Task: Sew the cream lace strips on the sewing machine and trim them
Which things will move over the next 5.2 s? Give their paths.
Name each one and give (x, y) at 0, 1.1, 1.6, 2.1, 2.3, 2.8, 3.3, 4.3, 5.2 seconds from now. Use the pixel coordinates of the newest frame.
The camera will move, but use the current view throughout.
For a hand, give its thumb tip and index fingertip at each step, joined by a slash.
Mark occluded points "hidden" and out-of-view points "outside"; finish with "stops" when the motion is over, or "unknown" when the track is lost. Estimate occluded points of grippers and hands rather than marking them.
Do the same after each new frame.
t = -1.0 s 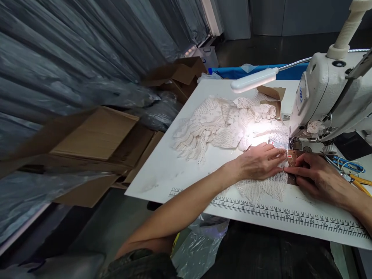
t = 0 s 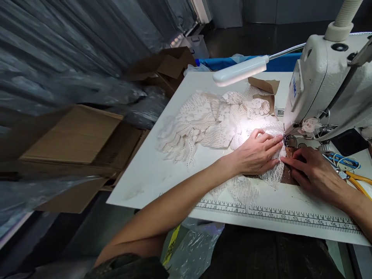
cream lace strip: (273, 167) (275, 164) (277, 164) (277, 157) (277, 154) (279, 150) (279, 153) (279, 151) (280, 150)
left hand: (280, 160)/(281, 146) (283, 158)/(281, 148) (281, 156)/(281, 150) (283, 151)/(281, 144) (278, 143)/(277, 135) (279, 170)/(275, 164) (280, 159)/(276, 161) (280, 165)/(277, 166) (278, 174)/(277, 170)
right hand: (293, 166)/(280, 161) (294, 164)/(279, 159) (291, 163)/(282, 152) (292, 162)/(282, 152) (291, 162)/(282, 152) (322, 169)/(311, 159) (286, 171)/(282, 161) (294, 176)/(280, 175) (294, 165)/(280, 159)

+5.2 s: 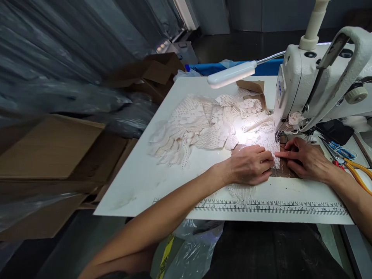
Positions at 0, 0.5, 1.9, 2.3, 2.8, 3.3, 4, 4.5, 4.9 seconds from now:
cream lace strip: (272, 146) (271, 144) (267, 135) (267, 130) stops
cream lace strip: (241, 192) (241, 192) (241, 192) (241, 192) (241, 192) (241, 192) (250, 186) (284, 193) (277, 160)
left hand: (272, 168)/(271, 165) (270, 169)/(268, 165) (272, 158)/(273, 147) (272, 156)/(273, 142) (271, 152)/(274, 137) (263, 138)/(272, 134) (251, 182)/(253, 185) (280, 194)/(282, 182) (261, 151)/(261, 144)
right hand: (286, 159)/(273, 155) (287, 158)/(274, 153) (285, 154)/(276, 147) (289, 147)/(281, 146) (291, 141)/(288, 138) (290, 153)/(286, 144) (281, 186)/(268, 167) (285, 201)/(287, 206) (285, 152)/(287, 154)

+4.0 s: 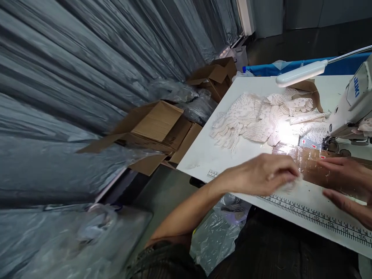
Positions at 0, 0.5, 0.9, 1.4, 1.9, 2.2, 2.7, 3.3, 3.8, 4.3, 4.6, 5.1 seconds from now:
cream lace strip: (288, 184) (324, 203) (317, 167) (319, 172) (316, 178) (316, 180) (309, 185) (314, 185) (313, 186) (314, 188) (313, 183) (309, 169)
left hand: (296, 179)/(296, 182) (327, 200)/(331, 189) (305, 153)/(305, 145) (305, 159)/(300, 152) (314, 160)/(316, 164) (312, 161)/(316, 164) (313, 165)/(312, 169) (314, 165)/(318, 161) (315, 167)/(321, 157) (316, 167)/(321, 156) (314, 165)/(320, 155) (302, 141)/(309, 135)
right hand: (327, 193)/(313, 170) (335, 209)/(333, 216) (334, 160)/(334, 163) (338, 163)/(336, 164) (324, 175)/(322, 176) (330, 164)/(325, 163) (322, 168)/(320, 172) (323, 169)/(316, 165) (322, 169)/(317, 166) (322, 168)/(318, 173) (327, 169)/(326, 176) (337, 161)/(338, 168)

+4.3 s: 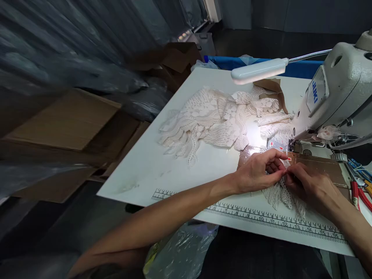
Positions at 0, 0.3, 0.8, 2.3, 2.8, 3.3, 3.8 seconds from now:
cream lace strip: (284, 190) (283, 185) (278, 174) (281, 177) (280, 180) (290, 180) (274, 160)
left hand: (284, 173)/(288, 161) (283, 171)/(287, 159) (270, 147)/(277, 140) (282, 166)/(283, 172) (282, 172)/(284, 174) (278, 168)/(281, 175) (254, 144)/(261, 137)
right hand: (290, 174)/(287, 178) (294, 175)/(294, 182) (303, 167)/(304, 172) (296, 172)/(295, 179) (293, 174)/(282, 169) (304, 167)/(300, 166) (297, 182)/(289, 166)

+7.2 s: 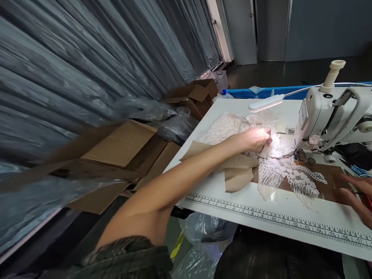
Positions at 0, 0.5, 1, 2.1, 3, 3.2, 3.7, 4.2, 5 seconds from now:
cream lace strip: (285, 145) (284, 137) (287, 131) (285, 137) stops
cream lace strip: (286, 174) (286, 174) (295, 177) (304, 177) (304, 177) (302, 176) (282, 177) stops
bunch of cream lace strips: (266, 136) (261, 141) (247, 137) stops
black thread snips: (356, 170) (317, 184) (323, 183) (318, 158) hidden hidden (353, 180) stops
left hand: (257, 142)/(267, 146) (279, 116)/(278, 122) (287, 155)/(285, 142) (289, 194)/(295, 191) (288, 201)/(299, 182) (287, 201)/(295, 184) (286, 175)/(281, 157) (279, 169)/(278, 156) (280, 173)/(279, 159)
right hand: (335, 193)/(329, 175) (309, 178)/(309, 180) (311, 179)/(311, 180) (308, 160)/(309, 162) (312, 167)/(322, 169) (311, 169)/(316, 174) (291, 167)/(289, 166) (295, 170)/(287, 161) (300, 175)/(290, 168)

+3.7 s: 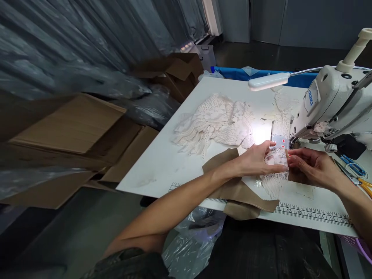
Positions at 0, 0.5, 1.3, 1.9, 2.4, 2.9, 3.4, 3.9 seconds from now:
left hand: (283, 164)/(277, 146) (275, 159)/(274, 145) (275, 162)/(274, 149) (275, 162)/(272, 149) (269, 153)/(270, 144) (267, 151)/(269, 146) (275, 153)/(274, 146) (275, 183)/(271, 183)
right hand: (289, 156)/(285, 155) (290, 160)/(282, 151) (294, 165)/(285, 158) (294, 171)/(283, 166) stops

